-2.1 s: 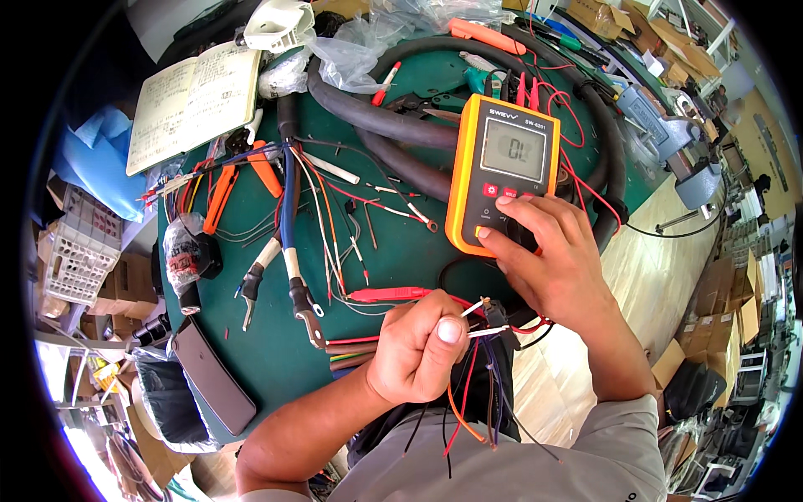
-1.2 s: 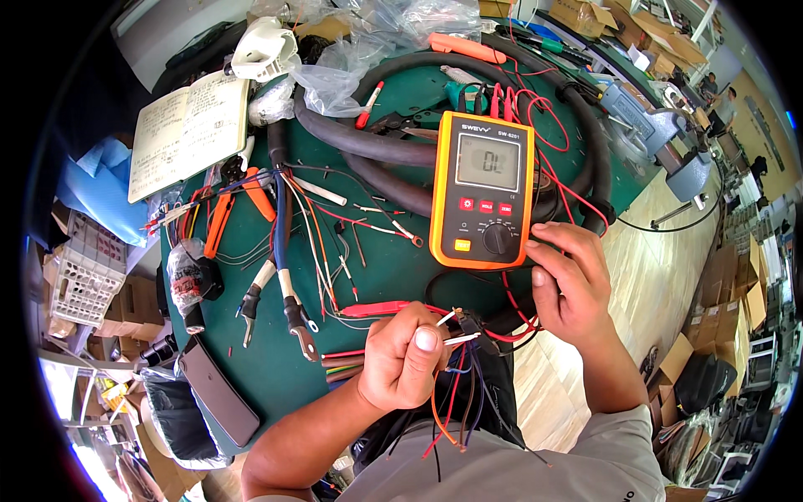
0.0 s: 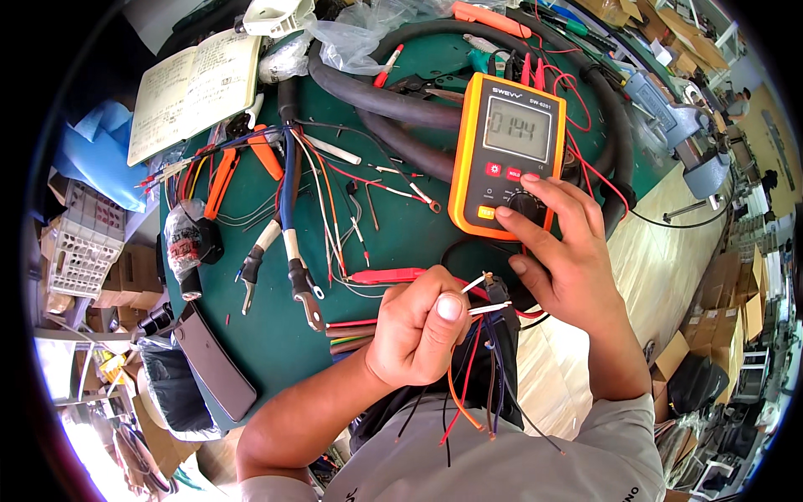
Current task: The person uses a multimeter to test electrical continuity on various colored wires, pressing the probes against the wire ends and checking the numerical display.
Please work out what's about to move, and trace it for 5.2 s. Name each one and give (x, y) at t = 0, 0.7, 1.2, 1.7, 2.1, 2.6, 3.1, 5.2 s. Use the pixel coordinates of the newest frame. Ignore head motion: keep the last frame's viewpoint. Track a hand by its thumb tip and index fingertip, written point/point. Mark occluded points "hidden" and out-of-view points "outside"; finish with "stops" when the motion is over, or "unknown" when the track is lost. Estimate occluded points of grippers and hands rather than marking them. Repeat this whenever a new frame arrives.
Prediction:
right hand: (520, 259)/(508, 217) (529, 270)/(531, 235) (495, 325)/(496, 265) (492, 321)/(492, 267) (502, 318)/(501, 270) (496, 317)/(494, 270) (496, 320)/(496, 269) (489, 321)/(490, 268)

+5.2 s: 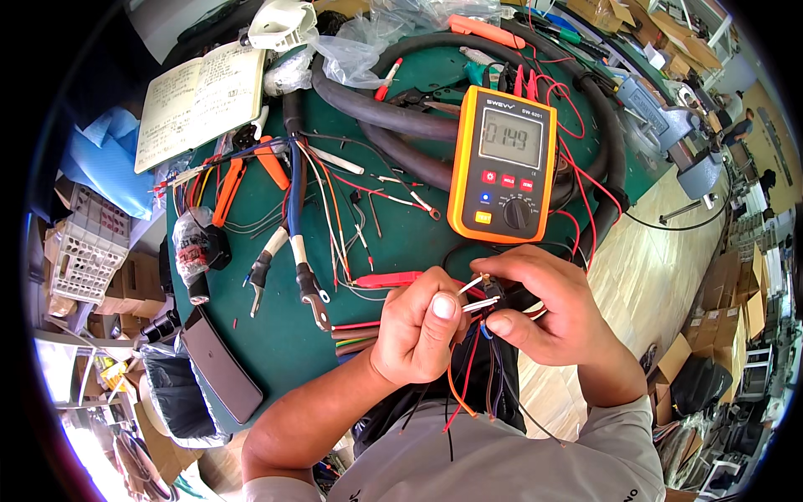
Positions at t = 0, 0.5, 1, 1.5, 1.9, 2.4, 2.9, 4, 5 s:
bundle of multicolored wires: (467, 325) (468, 330) (467, 350) (472, 341) (471, 336) (474, 334) (469, 327) stops
black test clip: (496, 291) (575, 278) (578, 342) (616, 322) (592, 281) (516, 260) (529, 272) (534, 283) (523, 289)
left hand: (448, 300)/(451, 313) (435, 281)/(461, 252) (464, 297)/(479, 291) (476, 298)/(486, 305) (471, 294)/(481, 302) (463, 289)/(470, 286) (460, 285)/(467, 285) (460, 285)/(460, 323) (468, 287)/(471, 274)
right hand: (486, 319)/(486, 269) (562, 300)/(557, 274) (574, 364)/(564, 324) (623, 347)/(606, 295) (574, 297)/(570, 261) (501, 283)/(503, 261) (489, 279)/(506, 276) (503, 297)/(494, 272) (487, 310)/(513, 298)

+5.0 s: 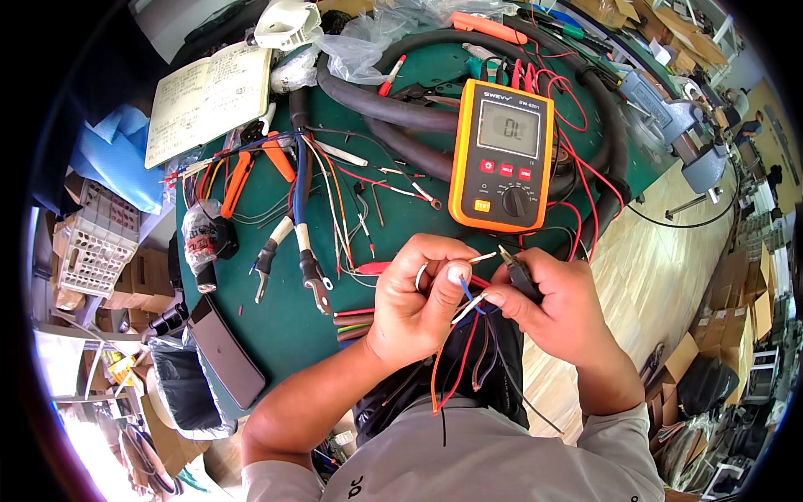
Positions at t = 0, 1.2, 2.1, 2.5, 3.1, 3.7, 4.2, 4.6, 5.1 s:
bundle of multicolored wires: (464, 316) (490, 354) (491, 347) (495, 345) (488, 343) (503, 344) (511, 342) (515, 341) (500, 335)
black test clip: (521, 276) hidden (523, 322) (527, 321) (521, 320) hidden hidden hidden hidden
red test clip: (375, 269) (385, 267) (374, 263) (375, 263) (375, 264) (384, 236) (364, 268) (362, 266) (371, 275)
left hand: (465, 273)/(468, 260) (504, 330)/(496, 325) (503, 318)/(499, 315) (505, 329)/(498, 316) (504, 322)/(497, 314) (511, 323)/(502, 310) (517, 324)/(503, 313) (518, 324)/(507, 311) (509, 317)/(504, 308)
right hand: (485, 296)/(512, 286) (407, 255)/(414, 239) (380, 255)/(431, 246) (384, 257)/(442, 252) (383, 260)/(444, 251) (398, 230)/(449, 218) (376, 260)/(420, 245) (376, 258)/(412, 245) (381, 264)/(408, 261)

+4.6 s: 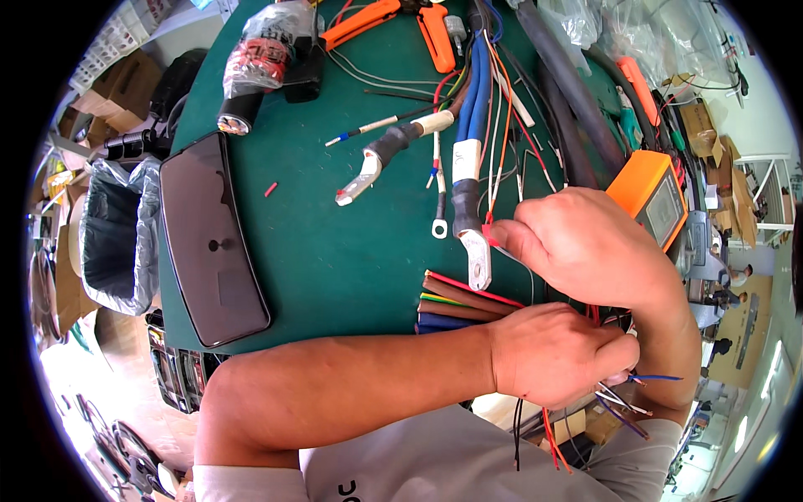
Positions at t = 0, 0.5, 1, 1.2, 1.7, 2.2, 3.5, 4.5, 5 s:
bundle of multicolored wires: (597, 387) (584, 375) (574, 373) (575, 376) (560, 377) (575, 375) (568, 374) (572, 354) (570, 353)
black test clip: hidden hidden hidden hidden (604, 357) (603, 354) (597, 353) (600, 335) (599, 337)
red test clip: (491, 235) (500, 254) (508, 256) stops
left hand: (601, 373)/(609, 361) (594, 363)/(605, 357) (589, 360)/(602, 351) (592, 360)/(604, 350) (580, 349)/(594, 341) (580, 348)/(588, 338) (580, 349)/(575, 328) (585, 317)/(580, 300) (583, 318)/(579, 302)
right hand: (510, 236)/(546, 247) (522, 251)/(530, 258) (642, 238)/(623, 235) (659, 285)/(665, 266) (611, 298)/(641, 277) (583, 312)/(615, 273) (590, 301)/(613, 269) (608, 338)/(632, 300) (607, 360)/(628, 308)

